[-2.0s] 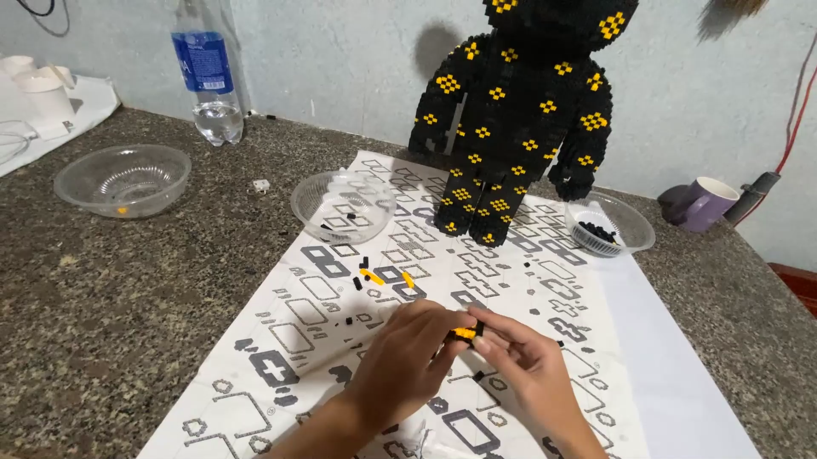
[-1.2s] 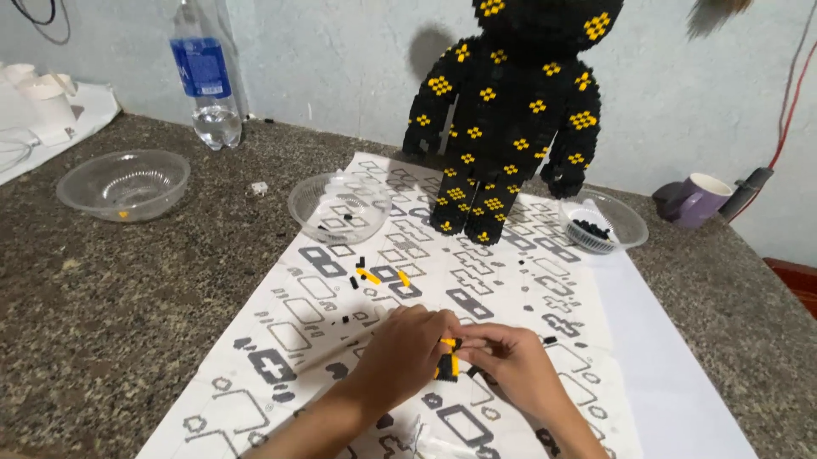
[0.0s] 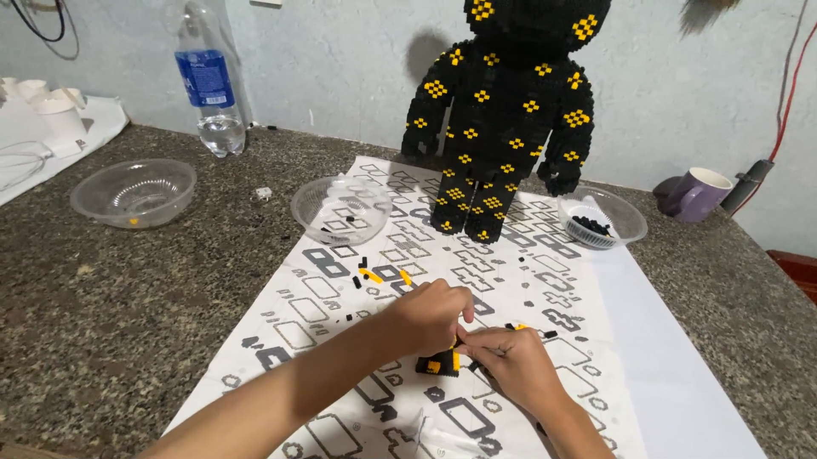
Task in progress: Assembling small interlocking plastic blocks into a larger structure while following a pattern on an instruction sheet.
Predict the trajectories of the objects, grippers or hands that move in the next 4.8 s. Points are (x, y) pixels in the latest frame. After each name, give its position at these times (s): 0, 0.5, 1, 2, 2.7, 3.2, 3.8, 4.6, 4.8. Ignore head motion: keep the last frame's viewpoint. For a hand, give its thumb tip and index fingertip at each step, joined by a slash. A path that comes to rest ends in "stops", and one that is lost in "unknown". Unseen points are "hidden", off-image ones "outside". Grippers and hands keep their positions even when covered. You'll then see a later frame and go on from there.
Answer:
left hand: (441, 318)/(464, 325) (438, 329)/(460, 326) (432, 335)/(455, 319) (443, 318)/(471, 314) (455, 325)/(478, 305) (454, 319)/(483, 307) (449, 323)/(473, 304) (454, 327)/(470, 322) (436, 313)/(467, 301)
right hand: (462, 348)/(454, 346) (463, 347)/(453, 341) (465, 340)/(458, 325) (470, 346)/(460, 327) (461, 344)/(457, 324) (459, 346)/(456, 328) (465, 343)/(457, 320) (460, 339)/(458, 315) (461, 339)/(452, 314)

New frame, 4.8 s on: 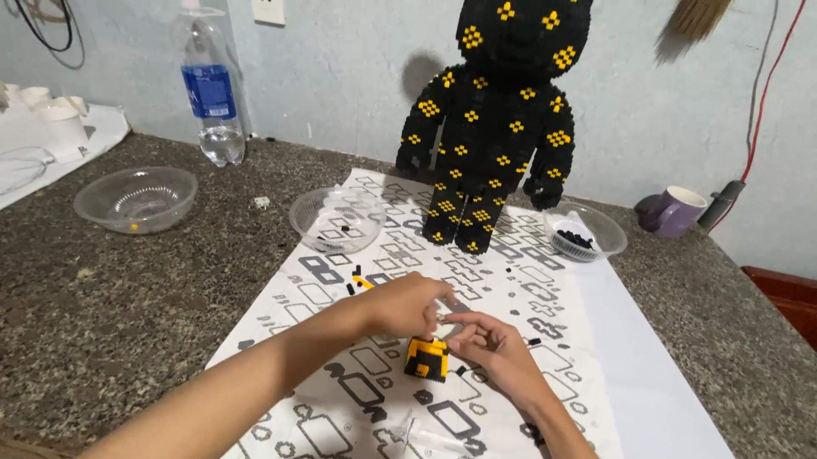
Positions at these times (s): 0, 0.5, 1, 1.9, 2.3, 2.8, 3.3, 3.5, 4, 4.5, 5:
small black and yellow block assembly: (428, 358) (430, 360) (415, 348) (439, 340) (438, 338) (440, 339) (441, 340) (440, 339) (436, 339) (436, 339) (436, 349)
small white plastic hammer tool: hidden (361, 329) (408, 311) (428, 330) (429, 326) (426, 327) (431, 325) (430, 324) (420, 326) (408, 317) (423, 314)
left hand: (427, 318)/(456, 307) (354, 335)/(344, 320) (395, 321)/(404, 329) (411, 358)/(425, 316) (414, 355)/(425, 310) (415, 357)/(421, 320) (419, 359)/(427, 313) (417, 362)/(425, 318) (406, 359)/(416, 318) (394, 327)/(408, 318) (431, 316)/(427, 314)
right hand: (450, 344)/(442, 321) (446, 355)/(435, 332) (433, 378)/(431, 317) (435, 353)/(433, 339) (433, 350)/(433, 339) (431, 350)/(437, 318) (434, 349)/(440, 315) (433, 348)/(439, 316) (434, 349)/(432, 315) (425, 344)/(426, 315) (439, 345)/(445, 302)

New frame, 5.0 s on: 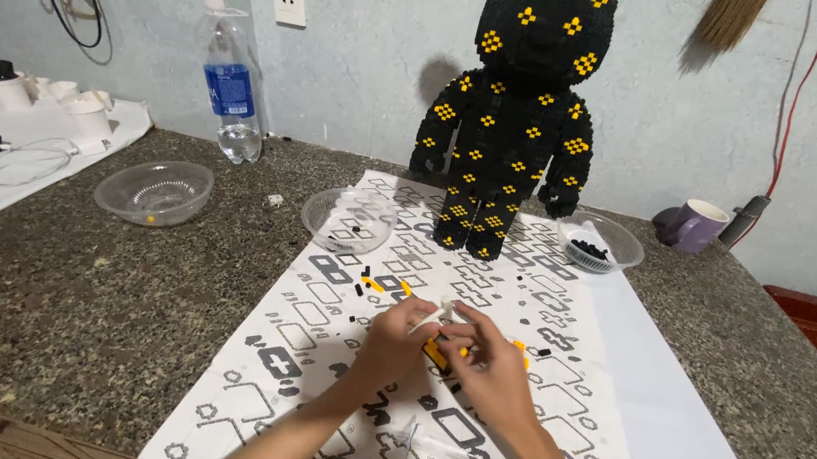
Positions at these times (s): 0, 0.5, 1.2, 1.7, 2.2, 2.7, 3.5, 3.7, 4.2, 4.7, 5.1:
small white plastic hammer tool: (430, 317) (438, 308) (442, 326) (452, 327) (453, 324) (454, 325) (449, 327) stops
left hand: (438, 320)/(434, 317) (437, 316)/(440, 307) (423, 334)/(441, 316) (426, 364)/(446, 320) stops
right hand: (445, 349)/(453, 306) (470, 341)/(461, 326) (444, 352)/(447, 336) (453, 347)/(450, 349) (453, 350)/(450, 348) (452, 349)/(448, 347) (454, 348)/(451, 350) (456, 336)/(442, 351) (454, 331)/(449, 361) (455, 334)/(447, 354) (456, 334)/(442, 348)

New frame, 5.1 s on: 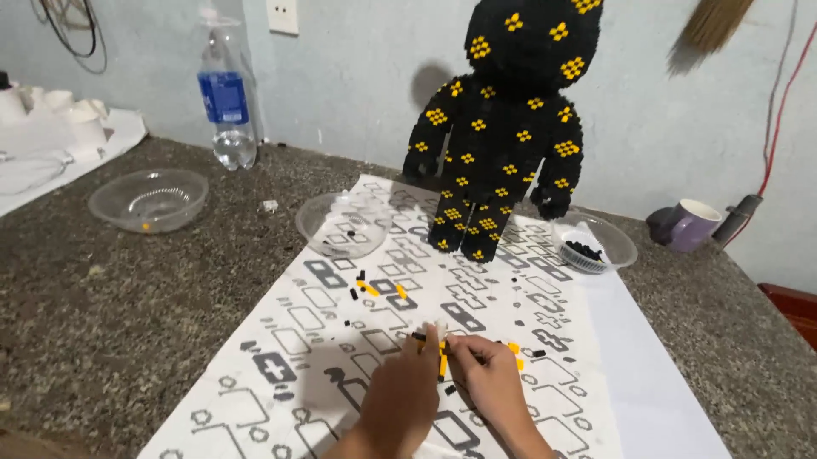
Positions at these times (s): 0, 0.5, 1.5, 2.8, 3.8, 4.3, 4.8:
small black and yellow block assembly: (442, 358) (444, 356) (427, 356) (453, 331) (464, 340) stops
small white plastic hammer tool: (439, 329) (442, 327) (361, 325) (343, 329) stops
left hand: (420, 367)/(428, 324) (420, 369)/(432, 321) (343, 331)/(357, 331) (430, 329)/(464, 313) (459, 344)/(477, 322) (454, 339)/(468, 332) (453, 340)/(468, 335)
right hand: (450, 337)/(436, 352) (450, 335)/(441, 359) (449, 349)/(437, 345) (455, 341)/(450, 316) (475, 335)/(467, 323) stops

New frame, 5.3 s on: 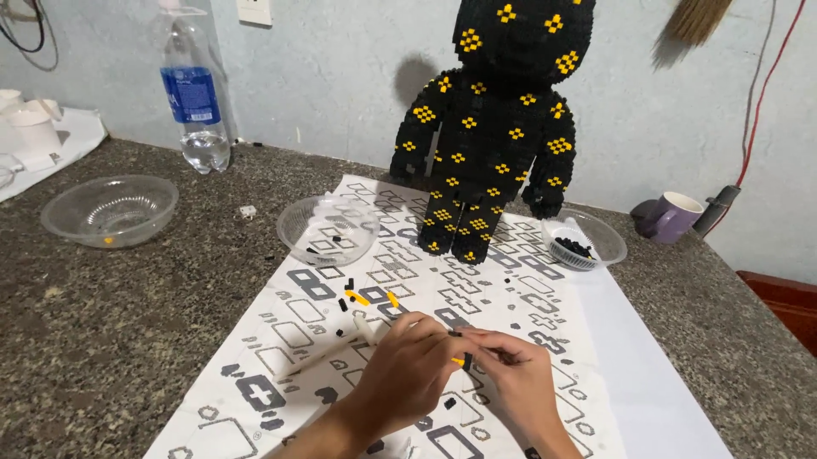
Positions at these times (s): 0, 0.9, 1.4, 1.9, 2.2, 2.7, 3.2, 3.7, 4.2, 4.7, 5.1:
small black and yellow block assembly: (461, 360) (465, 355) (459, 358) (438, 353) (438, 367) (437, 368) (437, 374) (436, 368) (433, 376) (435, 361) (436, 363)
left hand: (453, 357)/(464, 353) (452, 350)/(474, 341) (448, 362)/(465, 344) (434, 334)/(445, 325) (429, 347)/(446, 335) (435, 352)/(449, 328) (427, 336)/(443, 320) (434, 355)/(449, 322) (426, 347)/(448, 327) (439, 340)/(451, 328) (435, 344)/(445, 332)
right hand: (467, 349)/(461, 342) (474, 346)/(466, 332) (467, 352)/(465, 349) (440, 362)/(441, 344) (452, 355)/(445, 343) (449, 344)/(451, 335) (445, 343)/(446, 343) (454, 357)/(445, 338) (448, 354)/(447, 338) (455, 339)/(450, 328) (469, 329)/(464, 318)

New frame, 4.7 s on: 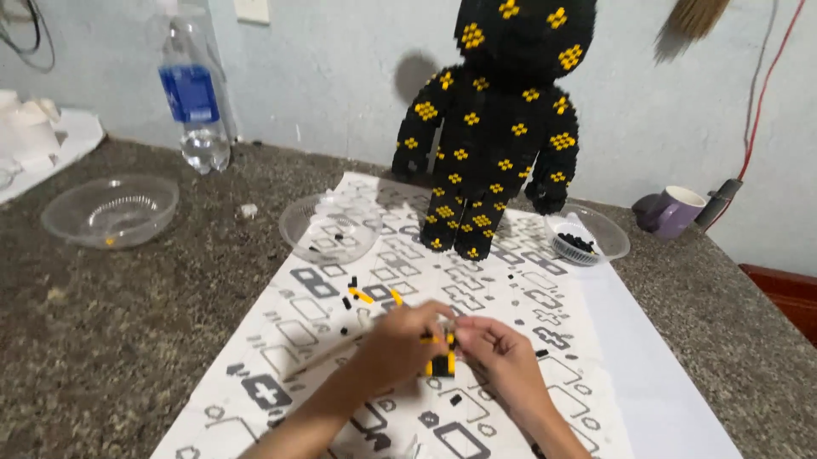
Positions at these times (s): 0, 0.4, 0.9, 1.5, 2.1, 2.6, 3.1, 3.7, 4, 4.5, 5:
tiny black and yellow brick piece: (451, 337) (464, 333) (473, 329) (474, 323) (475, 326) (474, 322) (469, 329) (461, 339) stops
left hand: (442, 337)/(454, 325) (439, 341)/(448, 329) (462, 331)/(469, 320) (467, 322)/(470, 323) (459, 325)/(470, 325) (463, 321)/(467, 326) (462, 322)/(467, 320) (464, 328)/(464, 327) stops
right hand: (459, 336)/(454, 325) (473, 326)/(468, 315) (484, 323)/(479, 312) (475, 347)/(477, 318) (473, 346)/(469, 328) (474, 345)/(472, 320) (477, 341)/(464, 320) (468, 348)/(462, 326) (468, 349)/(459, 325) (469, 349)/(462, 323) (468, 353)/(466, 324)

